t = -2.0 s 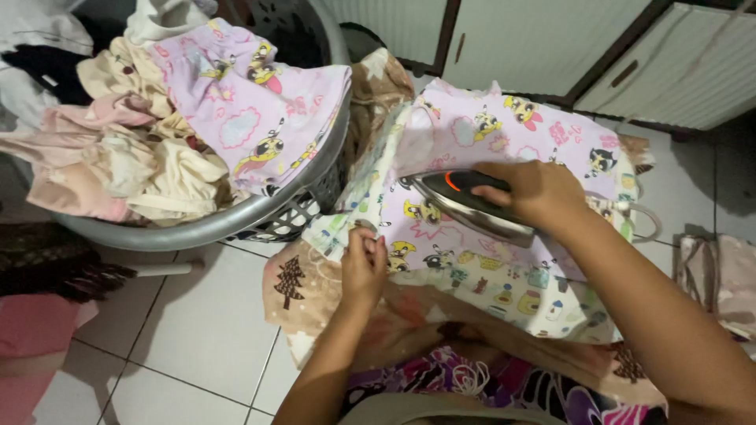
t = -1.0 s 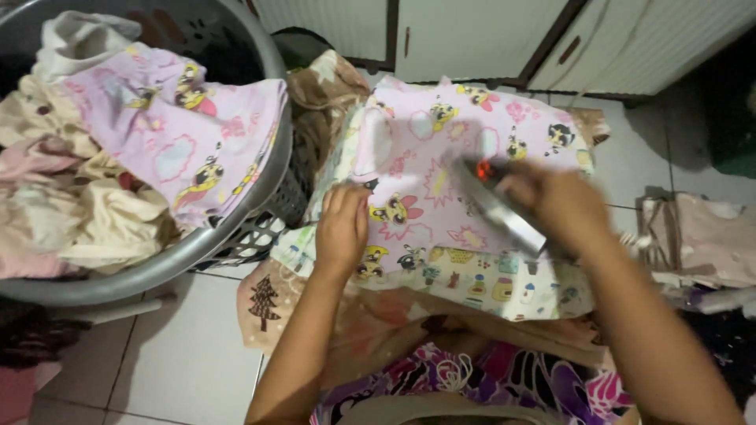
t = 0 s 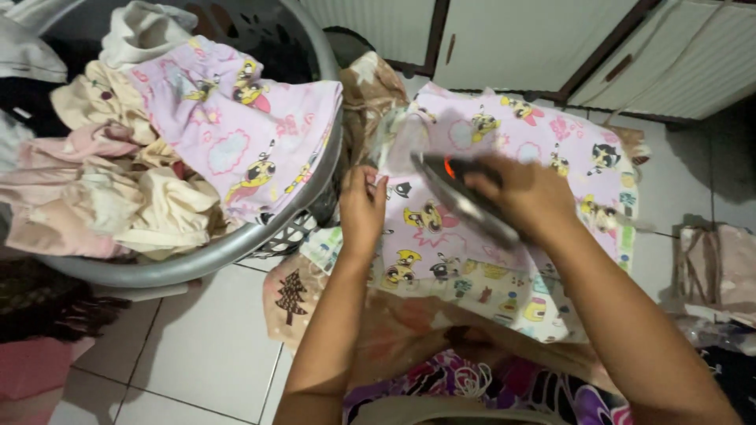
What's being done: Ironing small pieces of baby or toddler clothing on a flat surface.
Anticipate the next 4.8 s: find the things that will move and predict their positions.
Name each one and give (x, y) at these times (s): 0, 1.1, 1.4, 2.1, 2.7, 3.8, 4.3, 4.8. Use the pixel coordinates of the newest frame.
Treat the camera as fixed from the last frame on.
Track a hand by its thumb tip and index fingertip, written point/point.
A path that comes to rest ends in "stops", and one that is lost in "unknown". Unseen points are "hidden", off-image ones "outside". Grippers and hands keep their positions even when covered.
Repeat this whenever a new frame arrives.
black and silver clothes iron: (470, 195) (512, 173) (485, 129) (472, 200) (462, 213) (609, 239) (482, 231) (675, 222)
pink cartoon-print toddler shirt: (496, 177) (496, 190) (487, 184) (496, 170) (494, 174) (505, 191) (500, 184) (496, 189)
left hand: (384, 179)/(374, 174) (417, 129)/(421, 101) (399, 110)/(400, 101) (394, 114)/(393, 108) (359, 191)/(356, 184) (384, 207)/(380, 199) (378, 204)/(374, 198) (377, 207)/(372, 198)
right hand: (466, 183)/(475, 167) (511, 164)/(516, 141) (483, 104)/(494, 89) (475, 204)/(475, 175) (460, 211)/(464, 186) (616, 224)/(630, 207) (482, 228)/(487, 206) (694, 211)/(712, 202)

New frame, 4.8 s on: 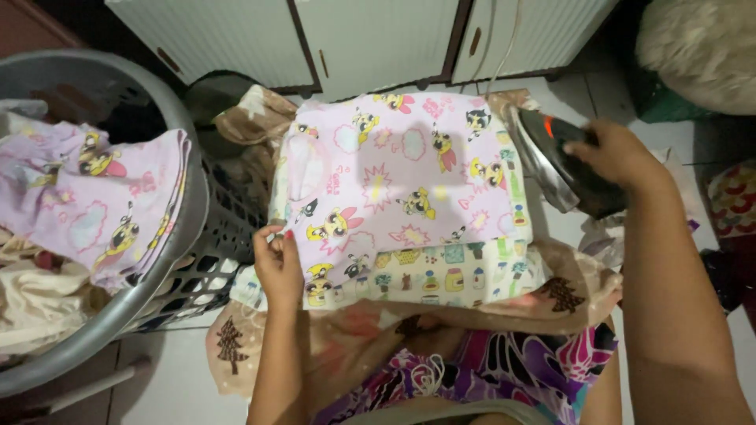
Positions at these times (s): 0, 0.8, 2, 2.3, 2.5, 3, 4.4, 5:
black and silver clothes iron: (565, 163) (571, 203) (579, 197) (581, 204) (580, 196) (440, 211) (324, 178) (332, 193)
pink cartoon-print toddler shirt: (396, 183) (395, 186) (409, 228) (410, 226) (410, 226) (409, 218) (394, 221) (394, 232)
left hand: (290, 236)/(282, 229) (291, 227)/(278, 220) (300, 296)/(301, 284) (334, 195)/(348, 174) (371, 156)/(392, 136) (383, 133)/(375, 129) (281, 201)/(279, 195) (283, 201)/(273, 193)
right hand: (570, 149)/(583, 136) (564, 218)/(581, 199) (550, 276)/(541, 270) (572, 216)/(588, 208) (583, 207)/(599, 198) (442, 208)/(435, 185) (315, 167)/(312, 149) (325, 172)/(324, 154)

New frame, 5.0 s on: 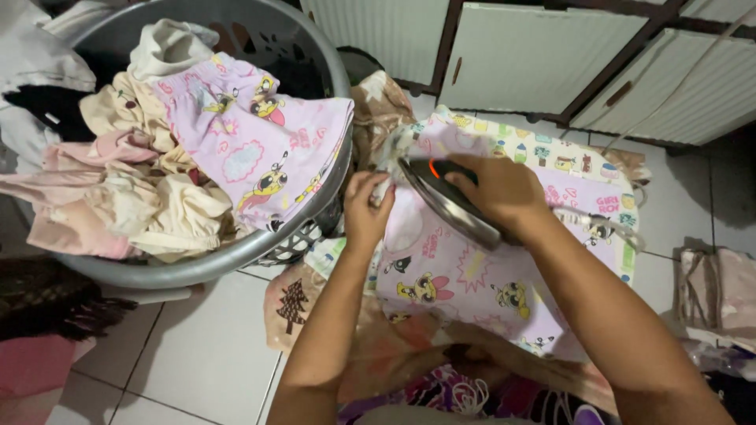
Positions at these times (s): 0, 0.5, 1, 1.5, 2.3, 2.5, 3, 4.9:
black and silver clothes iron: (451, 198) (409, 177) (522, 202) (552, 198) (688, 252) (690, 249) (670, 283) (742, 308)
pink cartoon-print toddler shirt: (490, 254) (491, 242) (487, 234) (497, 241) (498, 244) (495, 237) (488, 239) (712, 142)
left hand: (387, 188)/(382, 178) (358, 186)/(359, 177) (392, 183)/(392, 178) (391, 180)/(394, 174) (397, 170)/(391, 173) (411, 171)/(391, 175) (410, 171)/(409, 167) (553, 4)/(533, 24)
right hand: (450, 176)/(450, 158) (401, 159)/(406, 143) (520, 190)/(523, 166) (552, 191)/(553, 165) (706, 230)/(733, 223) (694, 272)/(710, 258) (659, 295)/(692, 279) (715, 255)/(684, 235)

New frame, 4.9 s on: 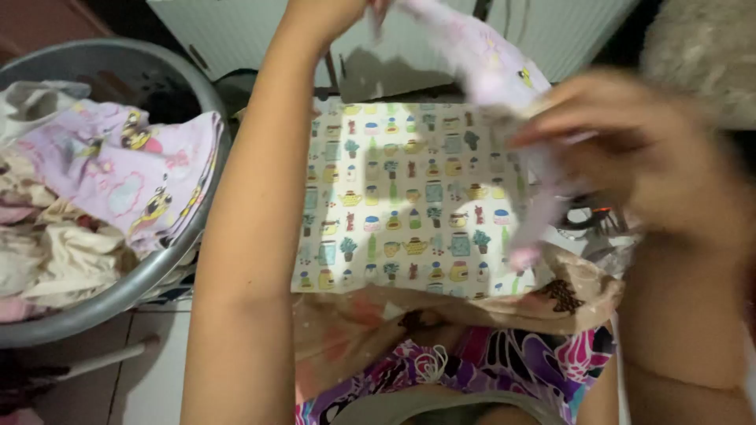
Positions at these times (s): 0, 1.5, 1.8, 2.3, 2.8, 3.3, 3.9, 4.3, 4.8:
black and silver clothes iron: (587, 220) (587, 220) (587, 220) (587, 220) (587, 220) (587, 220) (586, 216) (589, 146) (390, 129)
pink cartoon-print toddler shirt: (502, 77) (409, 106) (405, 189) (406, 197) (417, 203) (417, 205) (410, 206) stops
left hand: outside/(366, 15) (265, 123)/(259, 111) (314, 254)/(315, 238) (305, 175)/(303, 177) (316, 143)/(304, 136) (371, 158)/(354, 127) (331, 268)/(320, 256) (309, 150)/(304, 154) (311, 130)/(303, 130)
right hand: (506, 166)/(482, 157) (576, 137)/(576, 120) (512, 261)/(507, 242) (521, 158)/(525, 150) (489, 131)/(504, 115) (464, 165)/(488, 131) (581, 234)/(601, 224) (597, 174)/(622, 169) (412, 140)/(438, 127)

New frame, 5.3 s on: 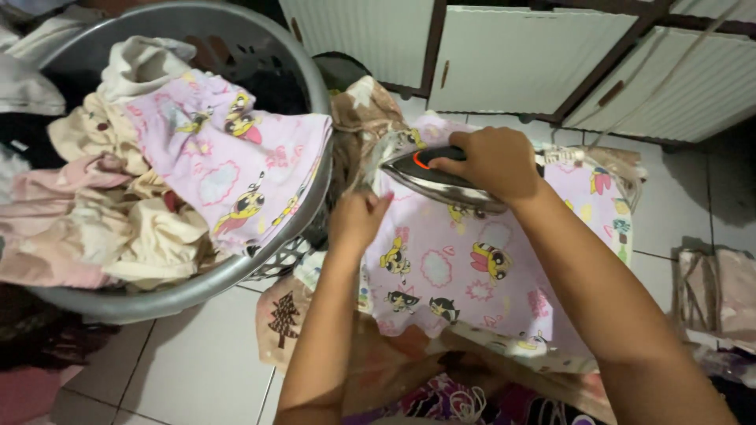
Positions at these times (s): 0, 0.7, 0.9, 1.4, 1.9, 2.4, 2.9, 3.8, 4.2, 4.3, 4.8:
black and silver clothes iron: (443, 177) (408, 227) (416, 187) (521, 221) (431, 270) (457, 326) (516, 324) (603, 203) (547, 323) (603, 290) (665, 265)
pink cartoon-print toddler shirt: (478, 236) (471, 237) (484, 219) (477, 236) (476, 224) (479, 231) (485, 233) stops
left hand: (388, 193)/(374, 207) (373, 292)/(371, 302) (378, 295)/(369, 290) (366, 305)/(357, 311) (374, 292)/(378, 287) (369, 273)/(366, 273) (353, 253)/(351, 275) (361, 260)/(366, 258) (357, 267)/(362, 263) (358, 267)/(359, 269) (358, 273)/(355, 270)
right hand: (432, 163)/(461, 151) (420, 225)/(447, 206) (416, 168)/(446, 154) (511, 194)/(542, 185) (435, 255)/(448, 227) (451, 306)/(471, 288) (503, 309)/(530, 300) (586, 181)/(611, 178) (526, 324)/(545, 311) (580, 284)/(606, 278) (656, 284)/(680, 264)

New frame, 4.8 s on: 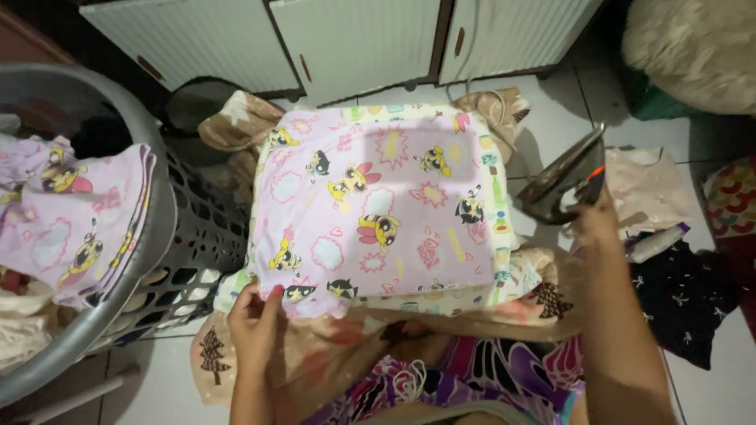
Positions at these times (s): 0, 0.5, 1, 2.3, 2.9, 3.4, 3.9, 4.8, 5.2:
black and silver clothes iron: (567, 185) (560, 195) (555, 202) stops
pink cartoon-print toddler shirt: (376, 207) (374, 201) (377, 208) (377, 216) (377, 186) (378, 196) (393, 191) (388, 216) (385, 213)
left hand: (278, 290)/(275, 288) (278, 284)/(276, 284) (299, 306)/(300, 291) (280, 337)/(289, 328) (275, 221)/(269, 202) (271, 259)/(255, 245) (293, 123)/(284, 122) (301, 204)/(285, 184) (271, 178)/(264, 189)
right hand: (572, 204)/(585, 180) (554, 213)/(573, 186) (498, 292)/(489, 273) (505, 279)/(498, 267) (494, 216)/(484, 197) (493, 228)/(484, 216) (456, 130)/(460, 119) (436, 202)/(440, 173) (471, 167)/(488, 168)

